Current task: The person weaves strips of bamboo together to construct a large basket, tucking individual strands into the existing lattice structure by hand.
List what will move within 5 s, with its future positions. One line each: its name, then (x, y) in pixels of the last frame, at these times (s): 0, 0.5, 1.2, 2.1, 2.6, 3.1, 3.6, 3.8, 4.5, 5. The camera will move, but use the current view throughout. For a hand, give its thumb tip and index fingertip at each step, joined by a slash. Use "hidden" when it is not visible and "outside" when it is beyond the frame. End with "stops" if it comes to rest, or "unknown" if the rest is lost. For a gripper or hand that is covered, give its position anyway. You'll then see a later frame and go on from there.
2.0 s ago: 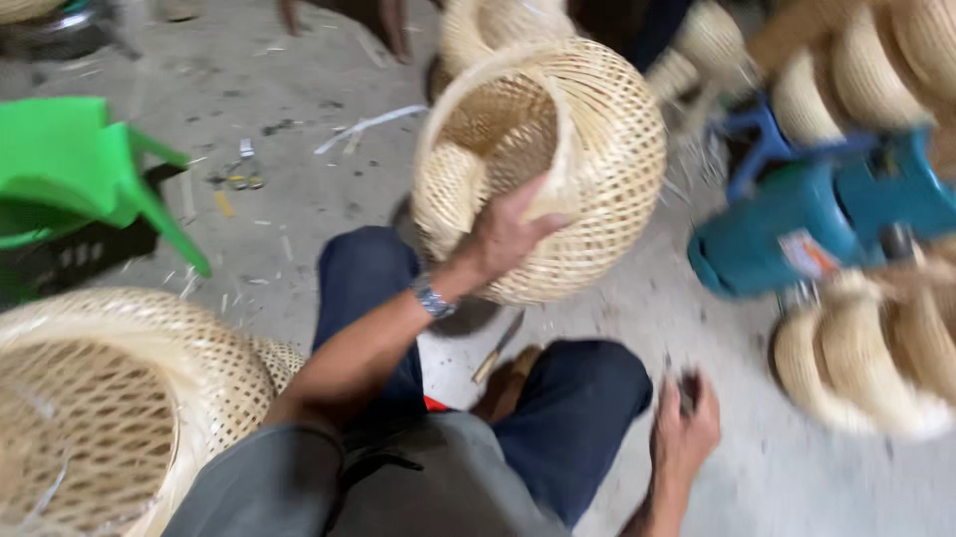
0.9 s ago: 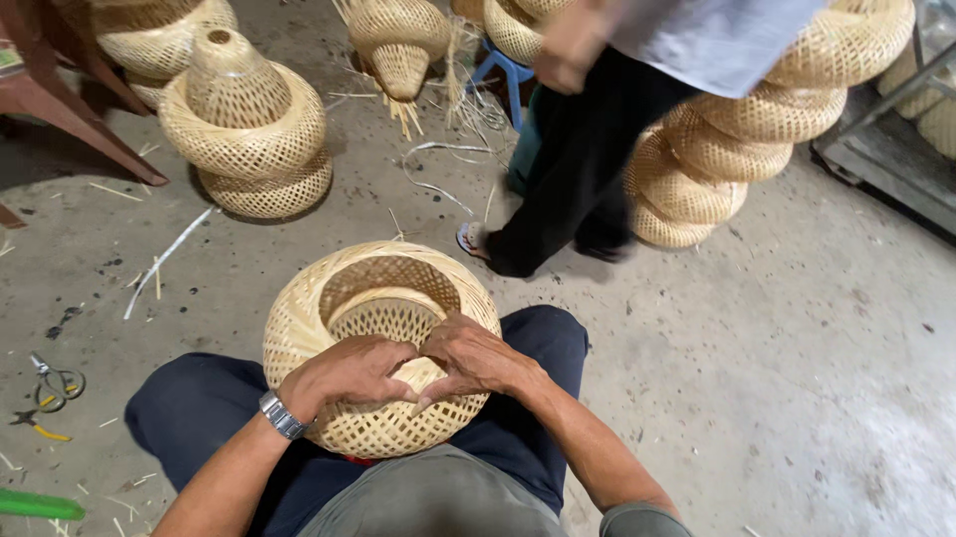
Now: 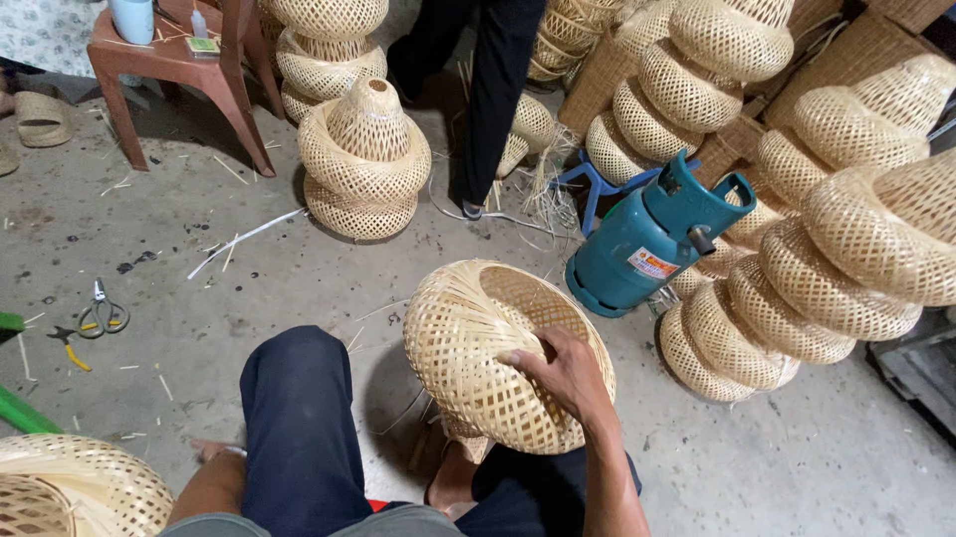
round woven bamboo basket: (505, 355) (504, 367) (494, 361) (476, 358) (480, 321) (491, 245) (471, 246) (469, 242) (463, 244) (392, 260)
left hand: (247, 415)/(235, 423) (234, 429)/(216, 437) (221, 440)/(194, 446) (231, 409)/(193, 411) (346, 265)/(345, 245) (395, 286)/(392, 243) (351, 286)/(371, 244) (338, 271)/(365, 241) (353, 270)/(305, 217) (315, 342)/(143, 267)
right hand: (508, 358)/(528, 343) (514, 365)/(533, 346) (506, 367)/(525, 348) (496, 349)/(509, 340) (508, 331)/(524, 317) (456, 338)/(494, 311) (578, 318)/(619, 290) (596, 314)/(614, 283) (568, 301)/(575, 266) (516, 330)/(515, 278)

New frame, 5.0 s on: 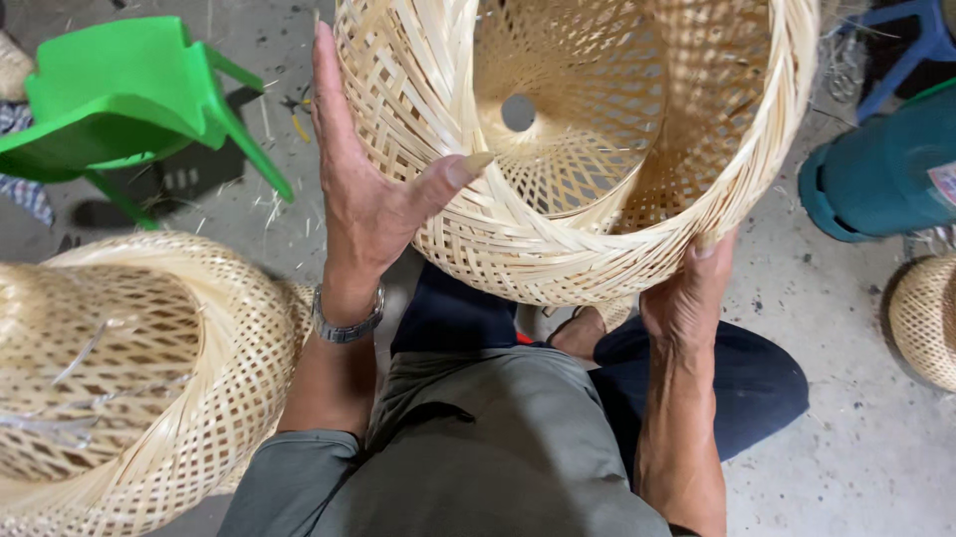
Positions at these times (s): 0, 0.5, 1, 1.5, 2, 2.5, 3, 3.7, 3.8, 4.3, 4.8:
round woven bamboo basket: (575, 104) (554, 104) (583, 100) (557, 124) (501, 110) (494, 99) (439, 99) (445, 96) (446, 96) (455, 94) (455, 103)
left hand: (466, 180)/(317, 49) (448, 187)/(295, 73) (478, 275)/(559, 167) (531, 311)/(518, 242) (541, 293)/(546, 250) (544, 230)/(536, 206) (569, 207)/(596, 147) (568, 222)/(596, 179) (570, 223)/(601, 176) (575, 242)/(604, 201) (574, 249)/(609, 201)
right hand: (703, 237)/(717, 173) (708, 216)/(722, 149) (789, 160)/(754, 107) (811, 87)/(785, 31) (737, 42)/(720, 33) (806, 92)/(804, 79) (588, 265)/(612, 232) (582, 258)/(613, 208) (584, 255)/(615, 211) (585, 244)/(609, 225) (578, 250)/(601, 236)

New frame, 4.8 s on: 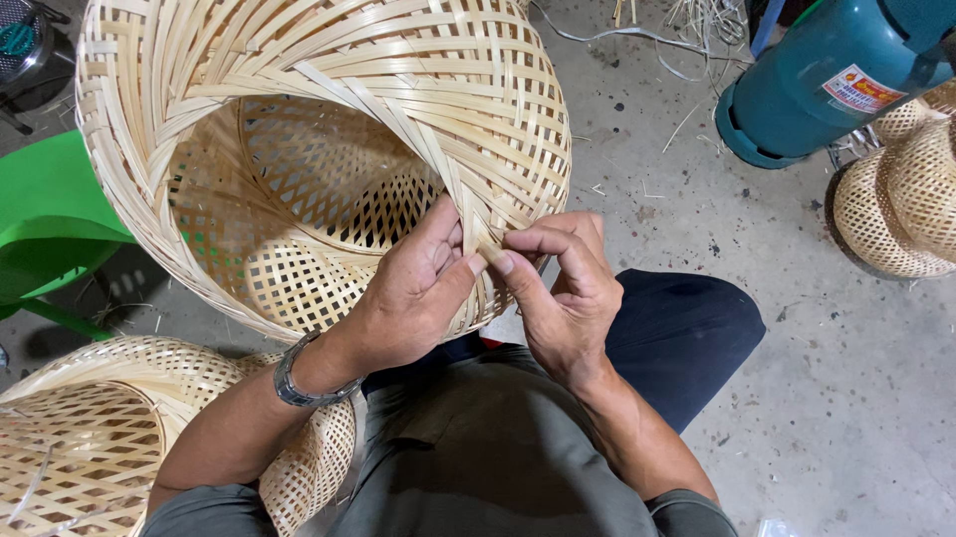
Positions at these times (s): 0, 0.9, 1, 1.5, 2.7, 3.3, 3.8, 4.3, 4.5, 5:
round woven bamboo basket: (323, 146) (323, 147) (324, 147) (324, 147) (296, 176) (298, 186) (294, 187) (305, 174) (318, 168) (306, 181)
left hand: (484, 261)/(507, 205) (480, 268)/(503, 202) (478, 270)/(501, 197) (479, 271)/(500, 202) (419, 290)/(458, 183) (420, 228)/(451, 191) (397, 221)/(437, 200) (421, 229)/(435, 188) (432, 229)/(456, 193) (438, 254)/(462, 172)
right hand: (493, 259)/(510, 241) (490, 259)/(509, 251) (489, 260)/(508, 252) (490, 255)/(503, 247) (451, 306)/(447, 241) (448, 297)/(447, 247) (429, 312)/(431, 257) (471, 285)/(477, 225) (489, 268)/(483, 224) (474, 291)/(472, 251)

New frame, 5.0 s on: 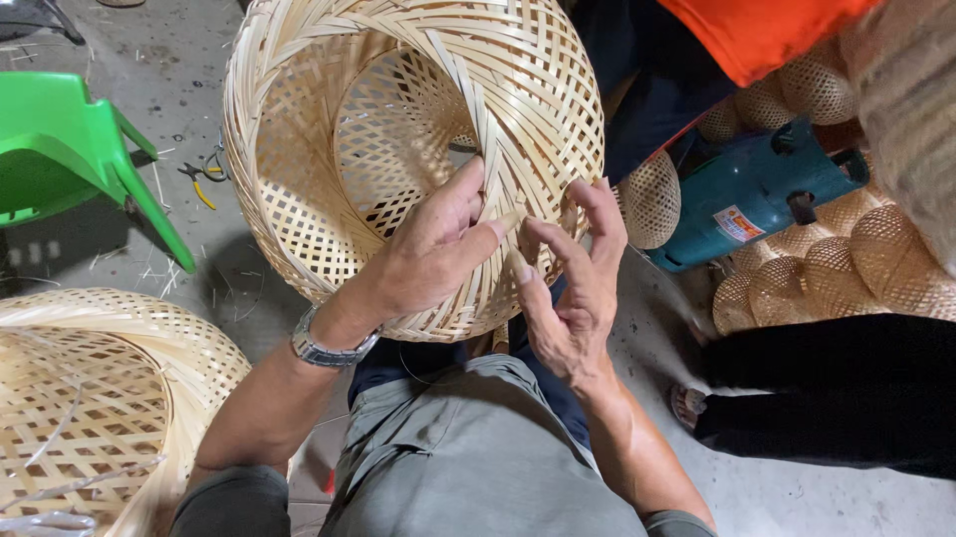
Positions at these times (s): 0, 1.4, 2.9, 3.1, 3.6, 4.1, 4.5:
round woven bamboo basket: (414, 152) (406, 153) (424, 99) (428, 97) (403, 129) (406, 133) (413, 137)
left hand: (512, 223)/(537, 168) (494, 211)/(527, 179) (477, 188)/(480, 183) (483, 193)/(486, 176) (467, 165)/(473, 184) (471, 179)/(484, 171) (489, 232)/(488, 176)
right hand: (520, 265)/(530, 229) (515, 277)/(519, 228) (444, 294)/(493, 228) (439, 294)/(481, 230) (525, 234)/(570, 169) (500, 243)/(563, 182) (516, 278)/(539, 238)

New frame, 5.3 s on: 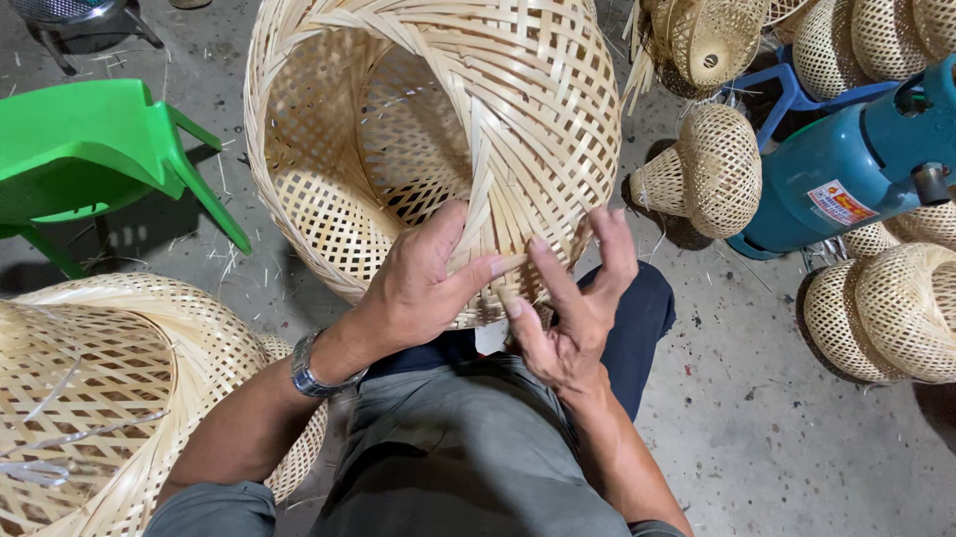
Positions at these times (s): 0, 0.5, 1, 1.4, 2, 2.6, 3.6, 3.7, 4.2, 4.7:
round woven bamboo basket: (432, 142) (432, 156) (428, 151) (428, 152) (429, 150) (436, 150) (471, 159) stops
left hand: (497, 260)/(496, 217) (514, 266)/(490, 188) (498, 256)/(499, 183) (499, 269)/(510, 201) (514, 282)/(505, 208) (516, 271)/(497, 221) (507, 274)/(499, 212) (506, 273)/(499, 210) (500, 261)/(507, 204) (500, 241)/(522, 205)
right hand: (511, 297)/(537, 247) (493, 320)/(518, 283) (525, 297)/(539, 258) (519, 289)/(537, 261) (520, 292)/(538, 267) (507, 306)/(524, 279) (554, 290)/(518, 245) (553, 290)/(515, 248) (536, 286)/(528, 245) (515, 311)/(524, 262)

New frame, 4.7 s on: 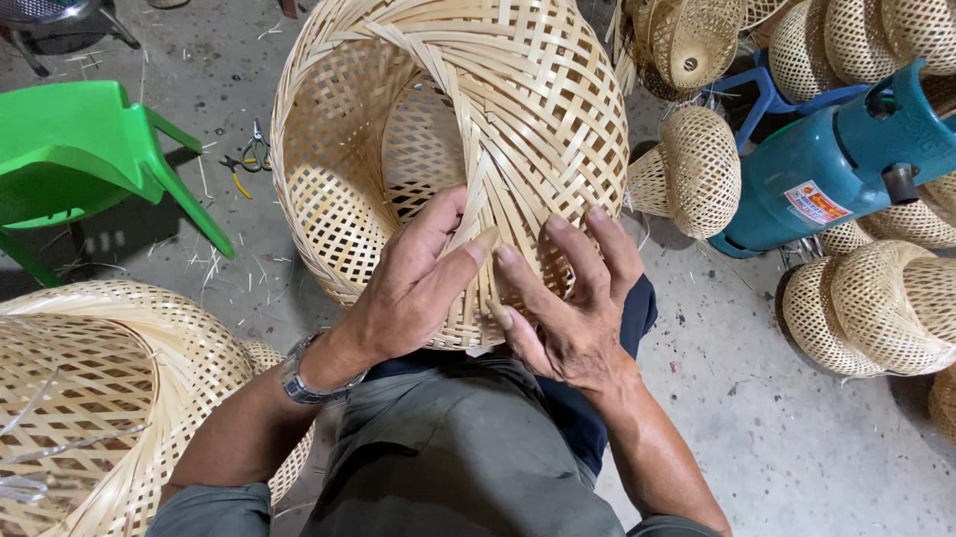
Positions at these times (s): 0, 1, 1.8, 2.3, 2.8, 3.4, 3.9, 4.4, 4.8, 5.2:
round woven bamboo basket: (450, 164) (453, 168) (446, 152) (428, 133) (414, 136) (415, 128) (421, 134) (422, 135) (416, 138) (413, 140)
left hand: (481, 242)/(502, 206) (504, 253)/(518, 214) (521, 232)/(527, 220) (521, 226)/(530, 202) (516, 230)/(520, 211) (513, 212)/(519, 196) (491, 180)/(507, 197) (494, 187)/(505, 199) (493, 191)/(499, 211) (490, 191)/(497, 214)
right hand: (499, 312)/(506, 262) (543, 280)/(612, 211) (529, 283)/(547, 264) (522, 271)/(543, 255) (512, 271)/(532, 255) (517, 267)/(535, 246) (515, 264)/(535, 234) (505, 255)/(518, 229) (493, 261)/(524, 229) (495, 256)/(519, 232)

